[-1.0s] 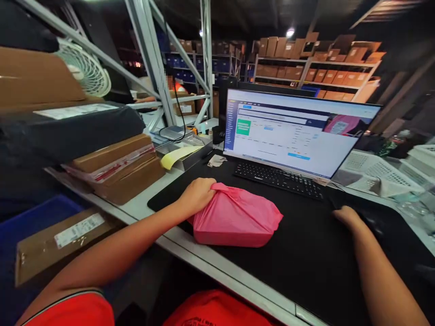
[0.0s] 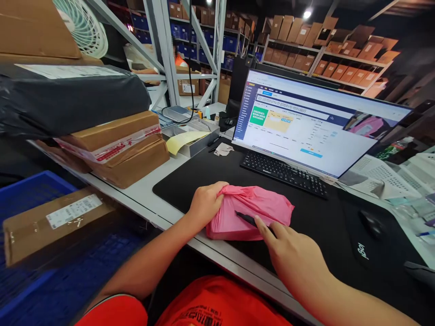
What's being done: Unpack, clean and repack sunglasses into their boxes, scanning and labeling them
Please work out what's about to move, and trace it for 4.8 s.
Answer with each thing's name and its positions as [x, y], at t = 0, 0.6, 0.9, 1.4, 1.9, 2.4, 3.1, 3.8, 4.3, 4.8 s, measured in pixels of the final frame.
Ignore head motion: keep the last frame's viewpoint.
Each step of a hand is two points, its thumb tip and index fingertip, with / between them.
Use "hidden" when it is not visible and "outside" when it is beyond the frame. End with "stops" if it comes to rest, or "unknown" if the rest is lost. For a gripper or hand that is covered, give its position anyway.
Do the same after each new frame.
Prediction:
pink plastic mailer bag: [249, 211] [252, 209] [246, 211] [253, 213] [246, 219] [251, 224] [243, 196] [255, 194] [245, 198] [243, 204]
black utility knife: [249, 220] [351, 217] [337, 201] [335, 205] stops
left hand: [219, 192]/[229, 187] [244, 197]/[246, 195] [250, 201]/[247, 196] [260, 191]/[255, 196] [261, 194]/[262, 195] [272, 201]/[267, 202] [230, 150]/[228, 153] [248, 232]/[242, 211] [231, 220]/[227, 203] unknown
right hand: [284, 242]/[260, 220] [355, 225]/[358, 217] [341, 210]/[344, 204] [310, 200]/[303, 195] [261, 205]/[260, 200] [256, 210]/[265, 217] [271, 220]/[280, 217] [245, 230]/[246, 227] [244, 232]/[252, 232] [237, 237]/[243, 236]

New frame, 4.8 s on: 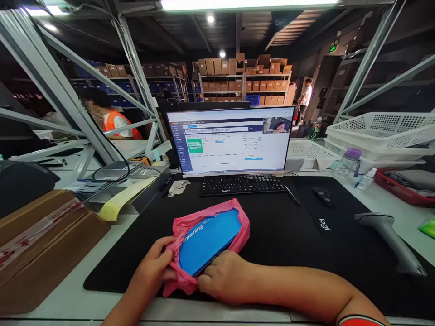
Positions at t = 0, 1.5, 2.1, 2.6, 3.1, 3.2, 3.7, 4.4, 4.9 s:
pink plastic mailer bag: [200, 244] [206, 251] [206, 250] [113, 238] [112, 233] [101, 238] [88, 249] [81, 252] [81, 252]
blue sunglasses box: [209, 241] [256, 213] [274, 231] [282, 200] [258, 216] [256, 218] [270, 219] [265, 227] [230, 220]
right hand: [201, 291]/[208, 285] [225, 264]/[222, 251] [285, 254]/[270, 208] [299, 222]/[317, 185] [274, 236]/[288, 201] [272, 240]/[287, 203] [280, 237]/[289, 205] [280, 240]/[285, 203] [243, 255]/[256, 216]

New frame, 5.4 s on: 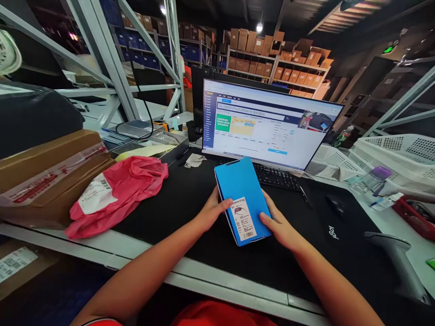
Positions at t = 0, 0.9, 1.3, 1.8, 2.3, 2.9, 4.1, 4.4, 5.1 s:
blue sunglasses box: [243, 201] [248, 204] [249, 204] [245, 210] [248, 213] [251, 210] [241, 220] [240, 216] [241, 214]
left hand: [233, 198]/[231, 184] [235, 199]/[233, 192] [235, 200]/[236, 198] [232, 192]/[221, 195] [242, 220]/[237, 195] [248, 220]/[248, 203] [259, 254]/[262, 208] [259, 251]/[263, 207] [258, 247]/[263, 206]
right hand: [260, 212]/[258, 188] [263, 215]/[249, 200] [263, 211]/[248, 208] [257, 206]/[246, 208] [251, 218]/[248, 211] [282, 230]/[273, 224] [279, 227]/[270, 229] [272, 214]/[268, 220] [272, 215]/[268, 222]

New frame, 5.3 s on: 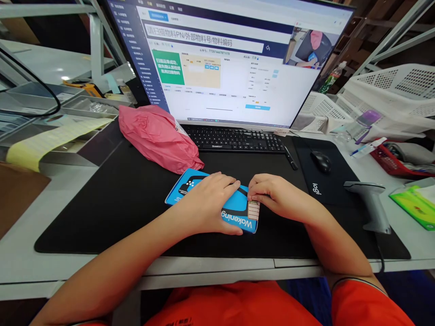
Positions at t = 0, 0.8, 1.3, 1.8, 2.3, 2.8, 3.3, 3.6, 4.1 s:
right hand: [252, 196]/[249, 205] [253, 197]/[248, 204] [252, 198]/[246, 199] [250, 196]/[250, 201] [253, 201]/[253, 204] [250, 200]/[248, 201] [245, 202]/[250, 207] [243, 206]/[242, 207] [247, 206]/[247, 210]

